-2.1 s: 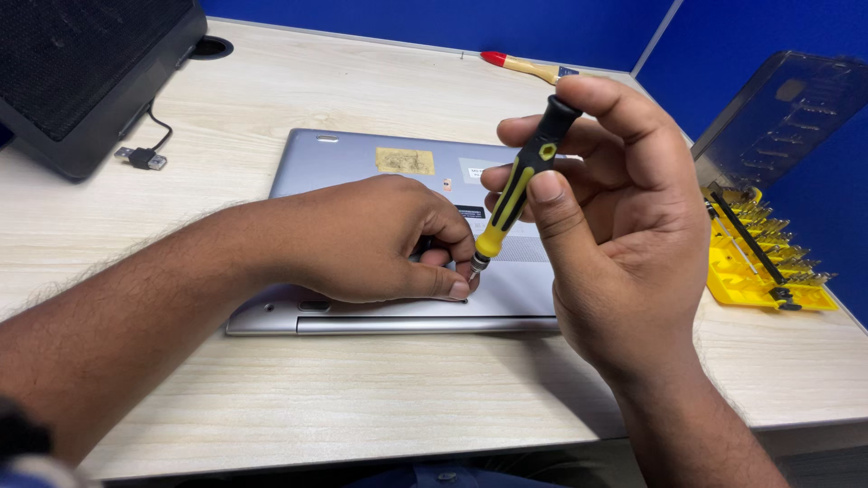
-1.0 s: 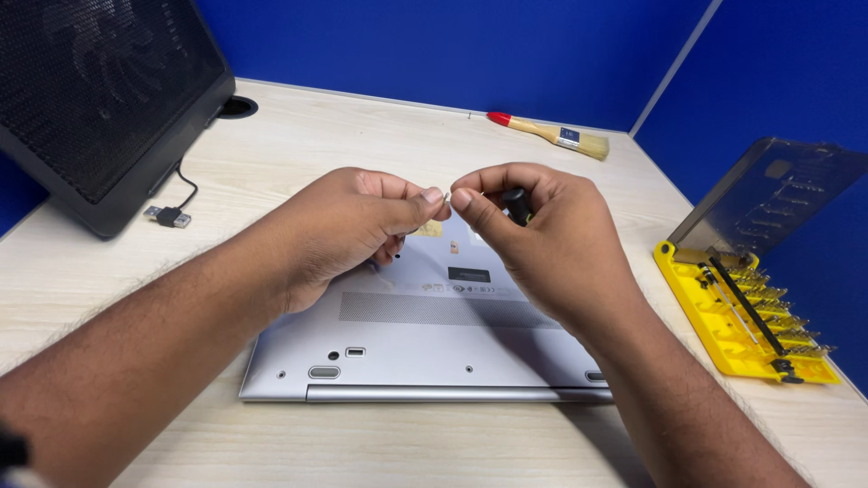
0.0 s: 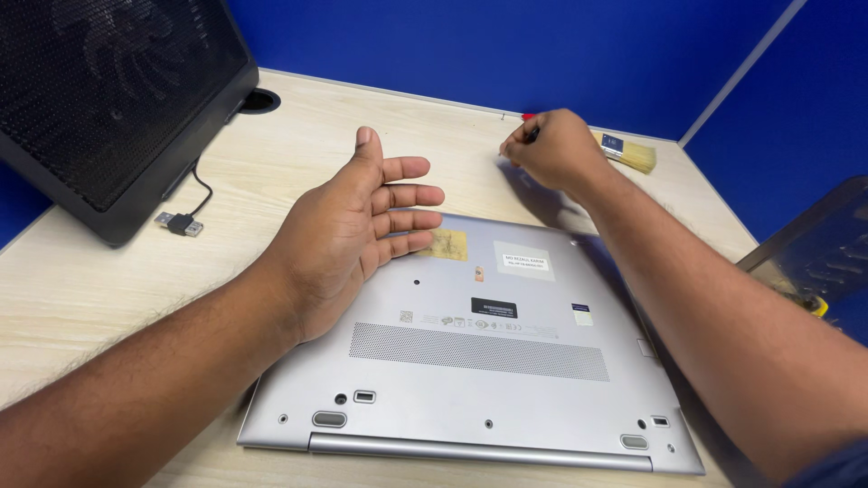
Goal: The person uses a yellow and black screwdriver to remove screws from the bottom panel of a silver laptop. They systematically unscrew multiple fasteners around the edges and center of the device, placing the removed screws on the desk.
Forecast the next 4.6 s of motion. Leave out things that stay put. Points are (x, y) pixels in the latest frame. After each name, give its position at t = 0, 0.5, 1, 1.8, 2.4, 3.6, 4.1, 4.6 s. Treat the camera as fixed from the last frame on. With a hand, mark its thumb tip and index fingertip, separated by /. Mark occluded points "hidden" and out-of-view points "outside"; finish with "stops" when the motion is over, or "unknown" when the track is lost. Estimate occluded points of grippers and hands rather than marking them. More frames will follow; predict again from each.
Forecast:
yellow and black screwdriver: (532, 134) (518, 111) (534, 136) (567, 189) (610, 276) (784, 393) (773, 389) (775, 390)
small metal screw: (500, 153) (498, 124) (498, 127) stops
left hand: (362, 132)/(430, 174) (361, 136)/(428, 180) (358, 137)/(429, 178) (383, 141)/(447, 193) (485, 214)/(504, 230) (517, 483)/(533, 382) (483, 478)/(509, 384) (489, 480)/(516, 386)
right hand: (506, 149)/(513, 158) (500, 119)/(508, 119) (496, 114)/(502, 115) (537, 134)/(518, 110) (602, 238)/(599, 166) (790, 367)/outside stops

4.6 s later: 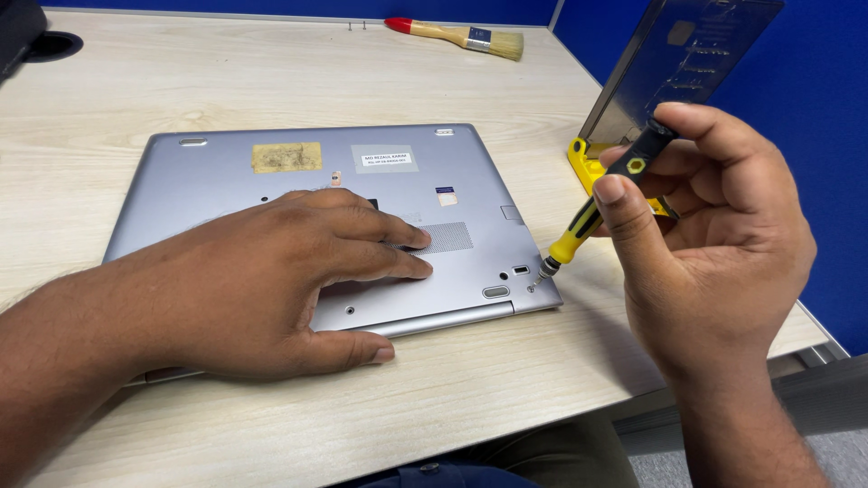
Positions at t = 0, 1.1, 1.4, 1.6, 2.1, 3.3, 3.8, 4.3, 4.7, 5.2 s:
yellow and black screwdriver: (601, 202) (592, 209) (593, 210) (592, 210) (582, 199) (585, 193) (587, 197) (589, 190) (585, 191) (581, 191)
left hand: (382, 358)/(405, 274) (389, 359)/(410, 274) (391, 357)/(410, 275) (386, 355)/(405, 276) (387, 354)/(406, 275) (475, 258)/(473, 256) (490, 257)/(486, 260) (482, 253)/(478, 256) stops
right hand: (607, 172)/(664, 115) (574, 193)/(646, 132) (598, 196)/(649, 137) (579, 199)/(653, 132) (604, 180)/(632, 128) (607, 177)/(629, 110) (566, 184)/(627, 112) (603, 168)/(639, 109) (604, 169)/(636, 107) (575, 180)/(628, 106)

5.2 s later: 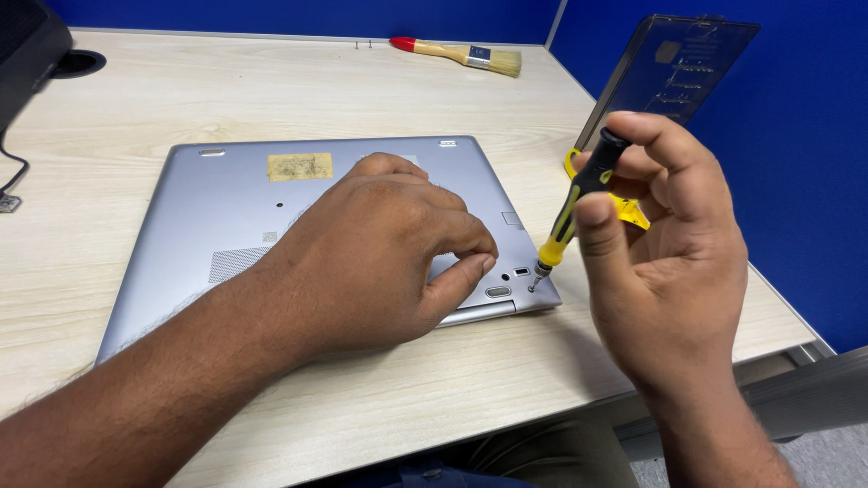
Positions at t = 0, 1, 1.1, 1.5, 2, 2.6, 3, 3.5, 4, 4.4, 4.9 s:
right hand: (569, 193)/(617, 126) (590, 182)/(642, 139) (595, 178)/(629, 125) (600, 170)/(638, 124) (598, 182)/(638, 134) (598, 169)/(630, 126) (601, 165)/(634, 123) (596, 188)/(621, 118) (567, 190)/(611, 121) (568, 188)/(623, 123) (555, 207)/(632, 120)

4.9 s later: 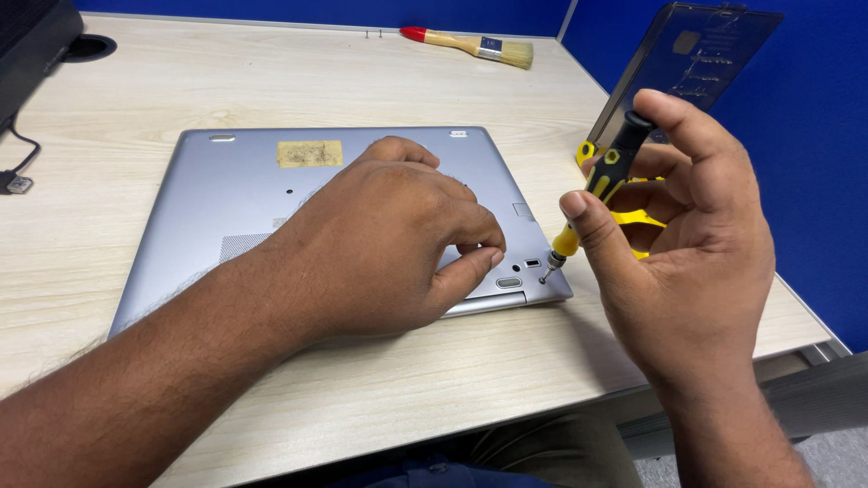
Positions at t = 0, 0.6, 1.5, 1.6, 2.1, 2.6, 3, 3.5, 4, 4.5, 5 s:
yellow and black screwdriver: (595, 194) (630, 174) (607, 193) (607, 193) (607, 193) (622, 183) (632, 210) (613, 267) (600, 272) (587, 264) (613, 264)
left hand: (491, 261)/(487, 259) (490, 262)/(483, 262) (491, 261)/(485, 259) (494, 259)/(490, 257) (494, 259)/(486, 259) (493, 260)/(486, 263) (499, 260)/(493, 261) (502, 258)/(493, 260) (502, 260)/(496, 257) (502, 257)/(503, 251) (501, 257)/(494, 256)
right hand: (568, 197)/(650, 108) (606, 169)/(698, 93) (590, 186)/(676, 101) (588, 186)/(673, 102) (591, 186)/(673, 102) (602, 177)/(686, 103) (582, 214)/(591, 159) (551, 292)/(568, 284) (546, 289)/(567, 276) (563, 291)/(564, 279) (540, 289)/(567, 273)

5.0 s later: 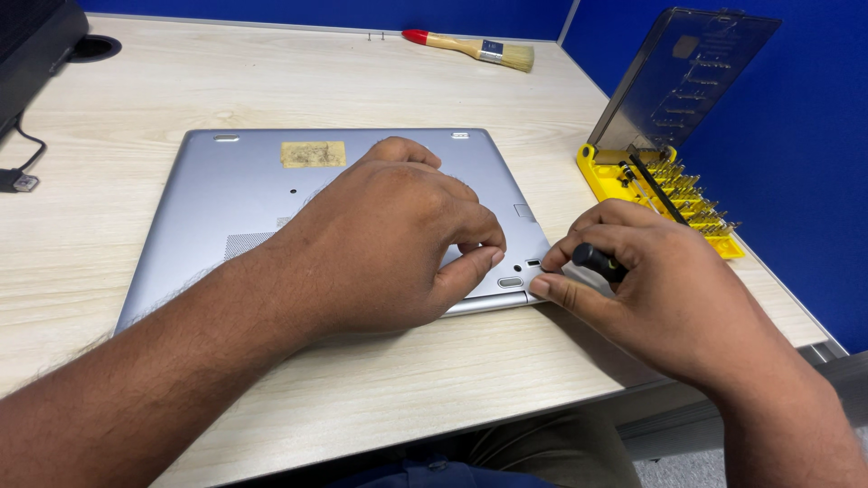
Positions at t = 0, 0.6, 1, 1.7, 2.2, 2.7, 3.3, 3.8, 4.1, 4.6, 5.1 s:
yellow and black screwdriver: (602, 263) (595, 274) (650, 222) (620, 190) (604, 196) (608, 197) (594, 196) (589, 192) stops
left hand: (490, 258)/(484, 257) (487, 258)/(489, 251) (488, 299)/(477, 281) (498, 339)/(517, 277) (498, 334)/(522, 286) (499, 336)/(523, 284) (498, 337)/(525, 285) (498, 340)/(526, 286) (495, 333)/(504, 281) stops
right hand: (530, 289)/(558, 272) (549, 290)/(540, 277) (676, 191)/(624, 147) (648, 146)/(702, 109) (628, 153)/(675, 114) (632, 151)/(682, 118) (593, 165)/(659, 108) (602, 179)/(641, 102) (576, 183)/(635, 110) (578, 188)/(626, 111) (576, 174)/(632, 103)

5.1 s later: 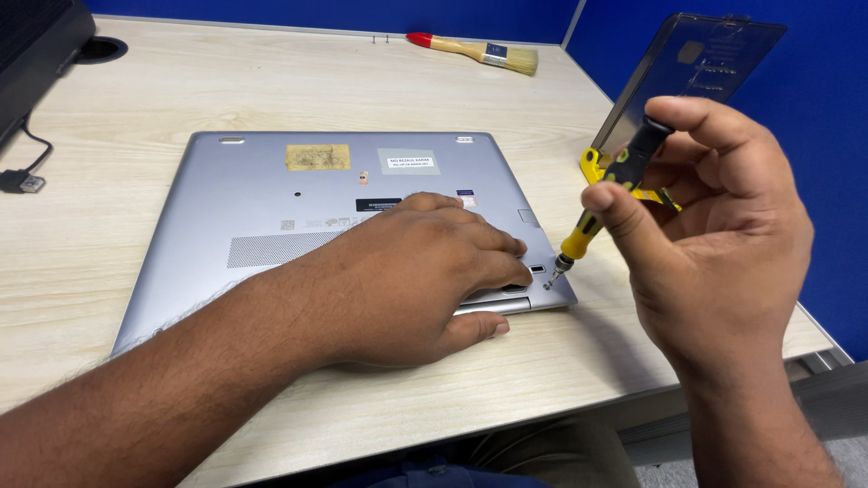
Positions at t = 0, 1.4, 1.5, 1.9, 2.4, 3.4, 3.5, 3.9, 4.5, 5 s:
right hand: (596, 176)/(654, 107) (624, 173)/(652, 107) (626, 173)/(647, 105) (624, 175)/(645, 106) (617, 161)/(648, 98) (613, 171)/(649, 103) (632, 173)/(655, 100) (626, 159)/(653, 94) (614, 164)/(660, 91) (601, 170)/(652, 99)

